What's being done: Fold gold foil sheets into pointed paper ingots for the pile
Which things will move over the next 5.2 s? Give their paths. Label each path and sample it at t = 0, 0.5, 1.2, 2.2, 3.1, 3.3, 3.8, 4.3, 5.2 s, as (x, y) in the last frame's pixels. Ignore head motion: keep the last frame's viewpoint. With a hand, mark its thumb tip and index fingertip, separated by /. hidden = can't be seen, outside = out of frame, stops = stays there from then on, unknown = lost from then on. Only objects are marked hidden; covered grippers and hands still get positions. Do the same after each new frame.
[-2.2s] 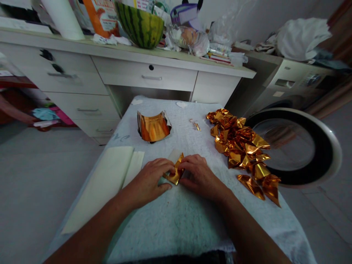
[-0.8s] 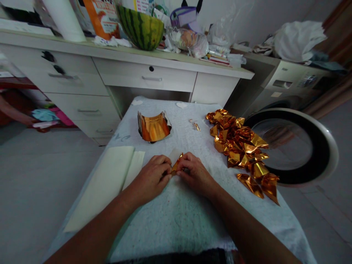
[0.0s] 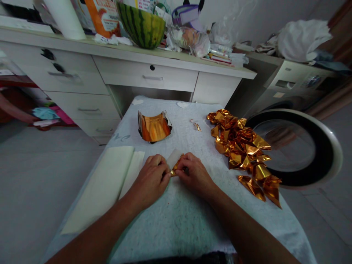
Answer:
left hand: (170, 173)/(169, 179) (169, 173)/(168, 178) (168, 173)/(168, 178) (168, 174)/(175, 170) (167, 174)/(174, 170) (165, 175)/(174, 170) (166, 175)/(175, 170) (171, 177)/(175, 171) (165, 169)/(166, 169)
right hand: (178, 172)/(177, 173) (177, 171)/(178, 173) (176, 172)/(178, 173) (177, 171)/(177, 169) (182, 172)/(174, 164) (183, 172)/(172, 162) (187, 174)/(175, 156) (191, 159)/(186, 159) (184, 168)/(182, 166)

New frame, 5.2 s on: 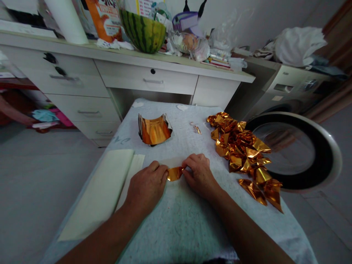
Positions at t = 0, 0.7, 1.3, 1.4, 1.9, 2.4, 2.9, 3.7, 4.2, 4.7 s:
left hand: (165, 172)/(166, 173) (169, 170)/(174, 164) (171, 172)/(177, 171) (171, 172)/(177, 173) (169, 173)/(177, 173) (169, 173)/(176, 171) (173, 171)/(176, 172) (169, 176)/(179, 173) (175, 172)/(179, 175) (171, 173)/(181, 170)
right hand: (185, 171)/(182, 169) (179, 174)/(177, 171) (180, 175)/(178, 169) (183, 172)/(180, 172) (167, 156)/(169, 152) (168, 152)/(168, 151) (173, 151)/(170, 151) (179, 195)/(178, 176) (179, 191)/(177, 180) (187, 187)/(174, 180)

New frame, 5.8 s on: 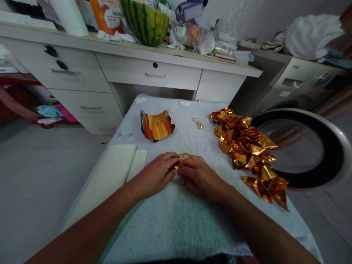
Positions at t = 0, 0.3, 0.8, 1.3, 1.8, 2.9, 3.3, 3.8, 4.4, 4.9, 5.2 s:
left hand: (175, 173)/(184, 167) (174, 173)/(182, 169) (174, 172)/(183, 167) (175, 175)/(182, 170) (173, 175)/(178, 174) (173, 173)/(173, 178) stops
right hand: (189, 178)/(176, 178) (179, 179)/(178, 181) (180, 173)/(179, 175) (179, 173)/(181, 174) stops

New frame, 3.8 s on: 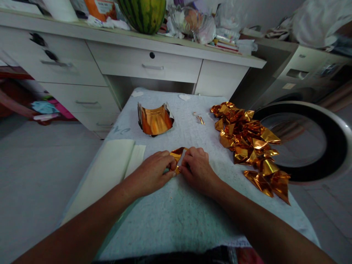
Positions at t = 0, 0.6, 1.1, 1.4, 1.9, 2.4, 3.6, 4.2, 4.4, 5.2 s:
left hand: (176, 172)/(174, 173) (177, 172)/(173, 173) (176, 171)/(174, 173) (176, 172)/(173, 173) (176, 172)/(173, 173) (175, 172)/(173, 173) (173, 169)/(172, 166) (167, 154)/(171, 156) (167, 154)/(172, 156) (172, 159)/(178, 161)
right hand: (181, 167)/(183, 170) (180, 167)/(183, 170) (180, 167)/(183, 170) (181, 167)/(183, 170) (178, 168)/(183, 167) (186, 166)/(189, 161) (189, 154)/(187, 155) (189, 157)/(188, 155) (187, 158)/(187, 156) (188, 160)/(184, 162)

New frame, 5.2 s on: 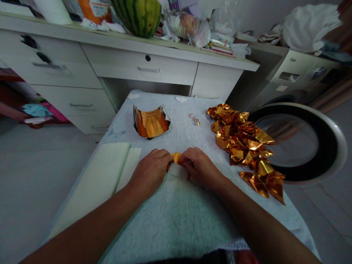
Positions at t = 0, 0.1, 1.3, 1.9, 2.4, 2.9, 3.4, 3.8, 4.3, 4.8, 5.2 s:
left hand: (168, 162)/(174, 163) (168, 163)/(174, 164) (172, 173)/(176, 168) (169, 166)/(174, 169) (174, 172)/(174, 174) (178, 177)/(175, 176) (181, 175)/(177, 177) (178, 172)/(177, 176) (182, 178)/(180, 176) (180, 175)/(181, 178) (181, 171)/(179, 176)
right hand: (184, 162)/(180, 165) (185, 162)/(180, 166) (189, 181)/(184, 172) (189, 176)/(185, 173) (184, 176)/(186, 172) (189, 172)/(188, 174) (187, 168)/(185, 170) (187, 169)/(185, 167) (193, 172)/(189, 170) (187, 170)/(189, 173) (185, 168)/(187, 169)

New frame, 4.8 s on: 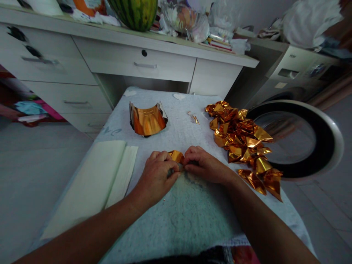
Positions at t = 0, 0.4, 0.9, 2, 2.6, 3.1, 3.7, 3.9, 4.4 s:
left hand: (178, 173)/(178, 176) (178, 169)/(177, 174) (176, 170)/(176, 173) (177, 169)/(181, 164) (178, 169)/(182, 168) (176, 170)/(186, 164) (178, 170)/(186, 164) (179, 170)/(181, 169) (179, 170)/(179, 173)
right hand: (185, 168)/(186, 170) (183, 166)/(184, 167) (182, 166)/(184, 166) (181, 166)/(180, 163) (187, 165)/(180, 163) (187, 165)/(180, 163) (192, 168)/(187, 167) stops

